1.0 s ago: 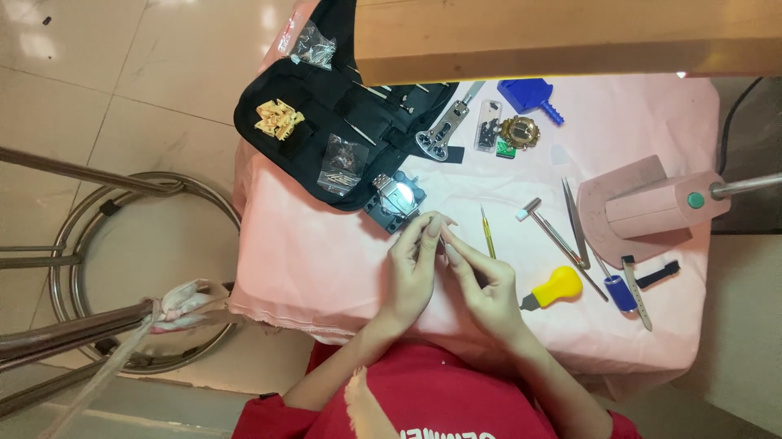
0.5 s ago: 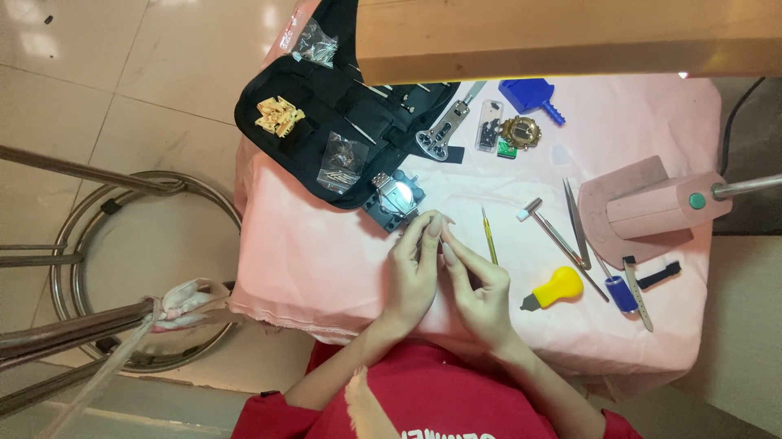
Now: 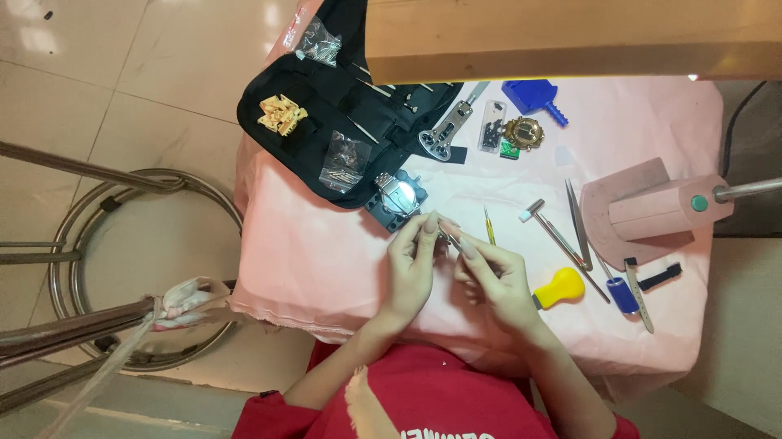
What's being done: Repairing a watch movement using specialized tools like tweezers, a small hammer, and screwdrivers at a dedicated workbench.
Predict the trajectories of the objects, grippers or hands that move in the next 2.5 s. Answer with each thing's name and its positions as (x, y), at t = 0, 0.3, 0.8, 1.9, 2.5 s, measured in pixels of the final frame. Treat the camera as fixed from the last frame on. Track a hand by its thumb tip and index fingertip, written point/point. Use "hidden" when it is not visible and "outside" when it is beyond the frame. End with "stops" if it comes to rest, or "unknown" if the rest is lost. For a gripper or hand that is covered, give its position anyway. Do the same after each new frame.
right hand: (466, 245)/(446, 227) (460, 246)/(445, 225) (448, 245)/(438, 222) (468, 241)/(443, 223) (455, 255)/(438, 227)

